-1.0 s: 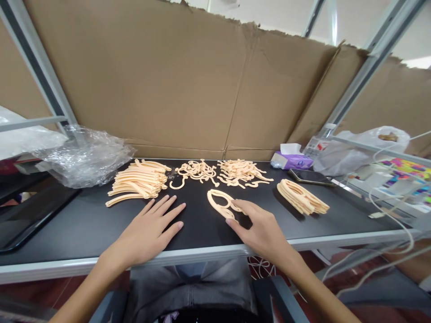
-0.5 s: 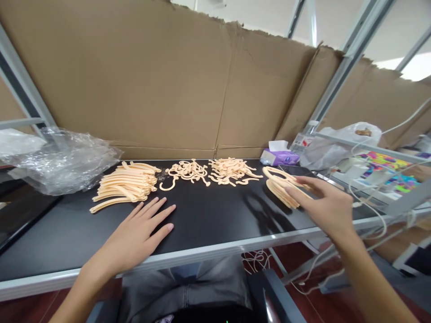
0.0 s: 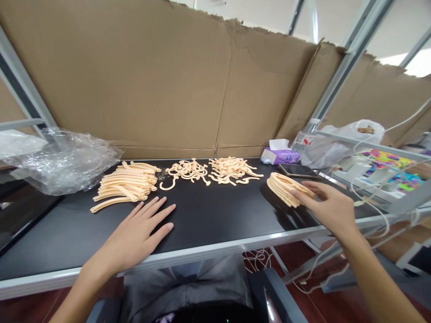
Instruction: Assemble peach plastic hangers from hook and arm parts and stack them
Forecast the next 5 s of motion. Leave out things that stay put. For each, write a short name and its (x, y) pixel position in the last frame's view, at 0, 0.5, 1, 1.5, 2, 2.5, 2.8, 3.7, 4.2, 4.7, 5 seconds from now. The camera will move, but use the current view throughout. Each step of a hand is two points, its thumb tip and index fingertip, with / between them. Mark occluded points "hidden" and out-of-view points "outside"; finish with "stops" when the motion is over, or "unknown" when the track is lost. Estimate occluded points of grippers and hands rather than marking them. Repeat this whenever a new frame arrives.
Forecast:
folded peach plastic hanger: (291, 184) (290, 184) (289, 184) (282, 180) (282, 178) (281, 178) (282, 177) (291, 182) stops
curved peach hanger arm: hidden hidden hidden hidden hidden hidden hidden hidden hidden (168, 223) (195, 204)
left hand: (170, 227)/(174, 207) (171, 227)/(175, 207) (172, 227)/(175, 207) (171, 227)/(175, 208) (172, 227)/(175, 208) (172, 227)/(175, 208) (172, 227)/(175, 207) (137, 203)/(144, 194) (138, 202)/(142, 203) (164, 223)/(171, 224) (194, 206)/(197, 208)
right hand: (294, 190)/(299, 186) (291, 191)/(298, 185) (282, 194)/(296, 175) (272, 191)/(280, 165) (272, 187)/(280, 164) (272, 188)/(279, 166) (273, 187)/(278, 166) (204, 185)/(202, 189) (203, 185)/(200, 183) (202, 188)/(204, 192) (214, 171)/(213, 177)

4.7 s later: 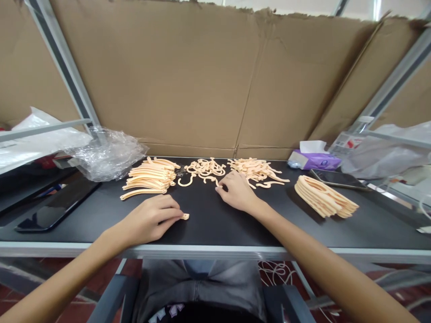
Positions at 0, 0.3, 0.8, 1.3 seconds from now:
curved peach hanger arm: (183, 216) (210, 202) (200, 197) (198, 197)
peach hanger hook: hidden (229, 177) (210, 177) (193, 184)
left hand: (179, 215)/(186, 218) (209, 203)/(212, 206) (204, 175)/(205, 184) (197, 172)/(196, 184)
right hand: (218, 187)/(221, 191) (232, 170)/(231, 177) (222, 171)/(219, 183) (206, 201)/(206, 199)

